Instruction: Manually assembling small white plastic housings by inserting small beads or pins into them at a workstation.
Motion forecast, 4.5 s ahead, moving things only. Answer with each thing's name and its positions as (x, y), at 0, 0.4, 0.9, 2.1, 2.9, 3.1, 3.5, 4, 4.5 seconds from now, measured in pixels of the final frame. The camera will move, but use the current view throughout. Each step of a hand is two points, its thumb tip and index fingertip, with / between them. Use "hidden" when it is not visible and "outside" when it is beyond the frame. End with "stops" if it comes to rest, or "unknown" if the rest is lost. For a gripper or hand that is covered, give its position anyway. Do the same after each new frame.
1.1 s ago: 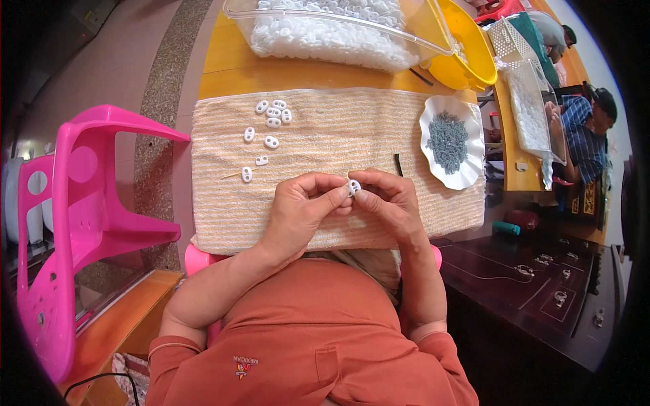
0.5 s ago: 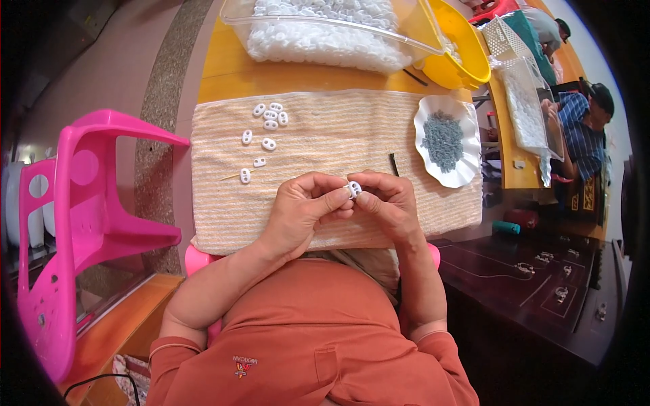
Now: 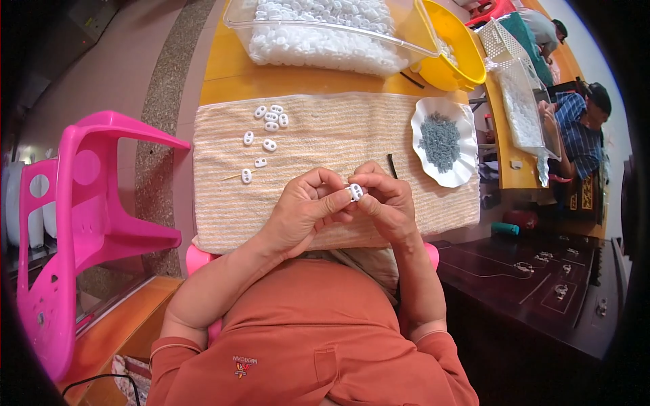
small white plastic insert: (261, 162) (261, 162) (261, 162) (261, 162) (298, 160) (310, 159) (334, 159) (348, 189) (349, 193)
left hand: (345, 193)/(343, 188) (346, 198)/(341, 196) (346, 193)/(341, 195) (364, 215)/(363, 215) (370, 239)/(360, 240) (369, 238)/(360, 237) (339, 187)/(334, 184) (346, 191)/(347, 183) (348, 197)/(352, 182)
right hand: (360, 202)/(351, 180) (358, 208)/(349, 185) (354, 203)/(347, 187) (369, 112)/(368, 101) (276, 166)/(272, 159) (280, 165)/(274, 159) (342, 159)/(338, 151) (358, 189)/(350, 182) (399, 169)/(402, 165)

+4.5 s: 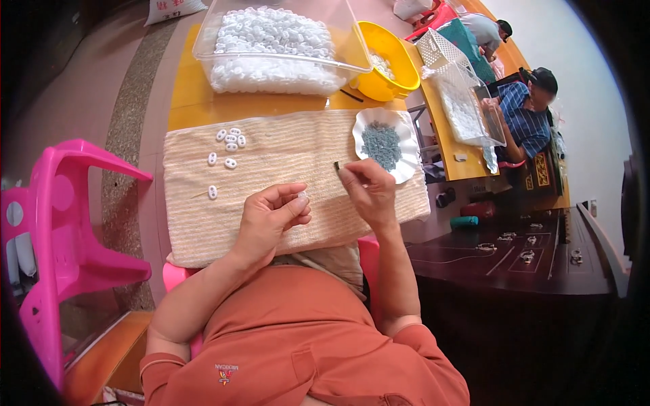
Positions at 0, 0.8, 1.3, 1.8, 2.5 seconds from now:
small white plastic insert: (303, 196) (301, 197) (300, 197) (301, 198) (317, 201)
tiny grey bead: hidden hidden hidden (376, 165) (320, 199)
left hand: (302, 200)/(304, 188) (301, 201)/(302, 193) (301, 203)/(302, 194) (302, 203)/(302, 195) (312, 204)/(318, 206)
right hand: (344, 173)/(347, 169) (360, 162)/(364, 153) (362, 161)/(365, 157) (369, 159)/(373, 159) (325, 199)/(324, 197)

